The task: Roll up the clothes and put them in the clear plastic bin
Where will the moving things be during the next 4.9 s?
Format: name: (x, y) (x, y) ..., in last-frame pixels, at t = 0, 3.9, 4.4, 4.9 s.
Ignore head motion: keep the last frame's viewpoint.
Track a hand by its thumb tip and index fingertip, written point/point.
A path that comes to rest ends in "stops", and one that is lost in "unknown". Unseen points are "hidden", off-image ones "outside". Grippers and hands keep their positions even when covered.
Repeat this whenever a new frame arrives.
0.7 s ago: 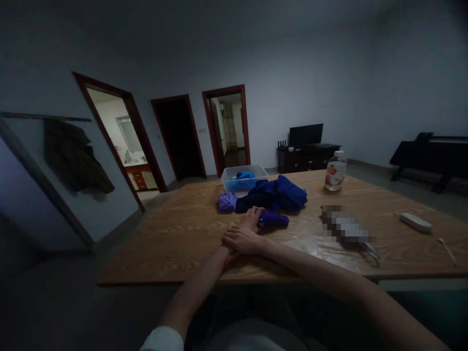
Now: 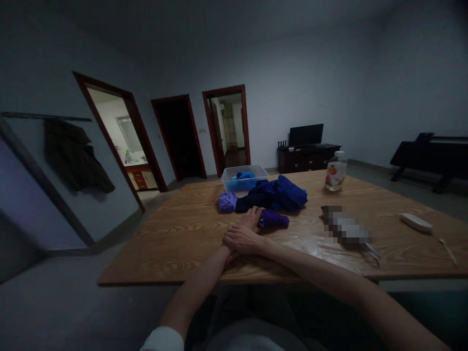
light purple garment: (227, 202) (249, 205) (251, 209) (248, 211)
left hand: (237, 230)/(235, 229) (231, 194)/(231, 194) (225, 199)/(224, 201) (255, 208)/(252, 202)

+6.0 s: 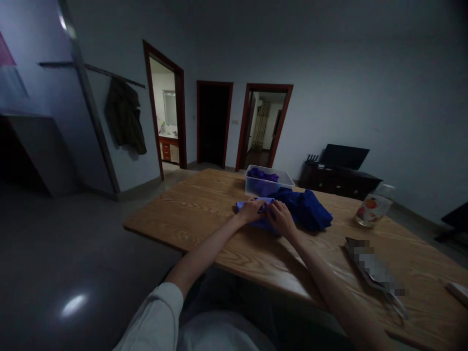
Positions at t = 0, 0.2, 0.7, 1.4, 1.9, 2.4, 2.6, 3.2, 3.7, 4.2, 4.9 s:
right hand: (268, 211)/(265, 208) (266, 212)/(263, 209) (271, 208)/(269, 206) (273, 209)/(271, 201) (271, 210)/(269, 204) (272, 209)/(269, 207) (271, 209)/(269, 205) (272, 210)/(271, 210) stops

